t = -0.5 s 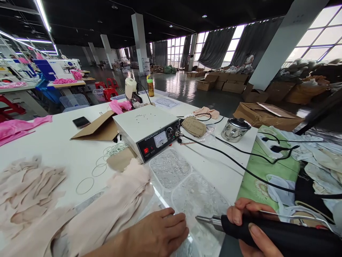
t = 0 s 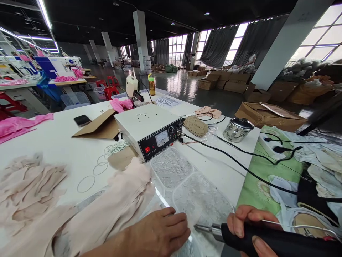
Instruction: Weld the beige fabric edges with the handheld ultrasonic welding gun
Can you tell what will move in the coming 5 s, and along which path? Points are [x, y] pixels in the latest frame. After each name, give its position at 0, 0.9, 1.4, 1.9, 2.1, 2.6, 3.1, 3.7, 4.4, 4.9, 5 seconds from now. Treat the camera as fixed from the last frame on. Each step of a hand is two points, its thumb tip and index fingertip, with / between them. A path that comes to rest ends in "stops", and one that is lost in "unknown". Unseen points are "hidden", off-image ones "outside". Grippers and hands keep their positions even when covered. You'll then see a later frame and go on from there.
black handheld ultrasonic welding gun: [270, 237] [274, 240] [279, 247] [276, 241] [282, 248] [296, 242] [289, 237] [272, 231] [262, 250] [258, 250] [257, 249]
thin beige fabric piece: hidden hidden hidden hidden hidden outside [154, 250] [157, 246] [157, 249] [156, 251] [156, 253]
left hand: [183, 241]/[191, 233] [174, 240]/[185, 236] [168, 247]/[177, 245] [165, 244]/[174, 241] [172, 242]/[179, 239] [181, 245]/[181, 243] [177, 242]/[173, 239] [174, 240]/[174, 237] stops

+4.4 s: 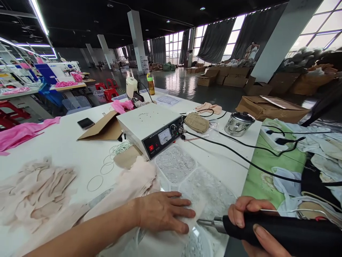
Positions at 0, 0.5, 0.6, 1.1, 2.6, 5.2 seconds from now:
black handheld ultrasonic welding gun: [266, 231] [261, 231] [261, 231] [252, 236] [268, 243] hidden
thin beige fabric piece: [167, 239] [166, 241] [167, 243] [168, 243] [168, 245] [185, 231]
left hand: [182, 230]/[182, 229] [181, 231]/[183, 230] [180, 231]/[183, 230] [180, 229]/[183, 231] [181, 231]/[183, 230] [181, 240]/[181, 223]
right hand: [259, 220]/[253, 211] [250, 220]/[247, 215] [252, 221]/[248, 215] [244, 227]/[243, 222] [269, 230]/[264, 219] unknown

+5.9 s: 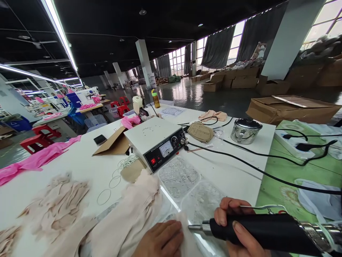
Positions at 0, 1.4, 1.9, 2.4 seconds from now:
black handheld ultrasonic welding gun: [256, 231] hidden hidden [227, 211]
left hand: [180, 249]/[183, 234] [181, 235]/[185, 220] [182, 238]/[184, 220] [182, 237]/[184, 222]

